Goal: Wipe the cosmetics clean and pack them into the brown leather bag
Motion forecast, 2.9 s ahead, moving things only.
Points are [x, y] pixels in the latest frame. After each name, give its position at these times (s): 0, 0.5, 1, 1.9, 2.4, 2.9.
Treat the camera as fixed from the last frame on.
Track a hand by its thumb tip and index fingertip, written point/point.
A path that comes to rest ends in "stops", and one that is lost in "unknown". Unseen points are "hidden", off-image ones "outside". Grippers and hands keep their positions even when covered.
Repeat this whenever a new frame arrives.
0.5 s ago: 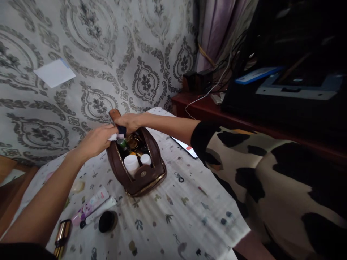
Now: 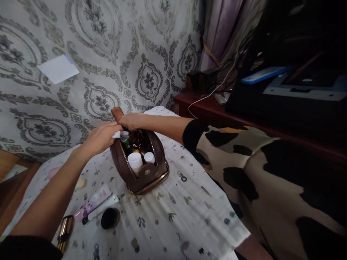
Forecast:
white wipe: [117, 134] [103, 138] [60, 202] [18, 236] [44, 176] hidden
left hand: [112, 136]/[123, 134] [101, 143]/[112, 128] [63, 202]/[68, 190] [21, 229]/[25, 224] [48, 177]/[47, 173] unknown
right hand: [125, 130]/[121, 125] [133, 114]/[131, 118] [134, 208]/[132, 210] [100, 218]/[105, 222] stops

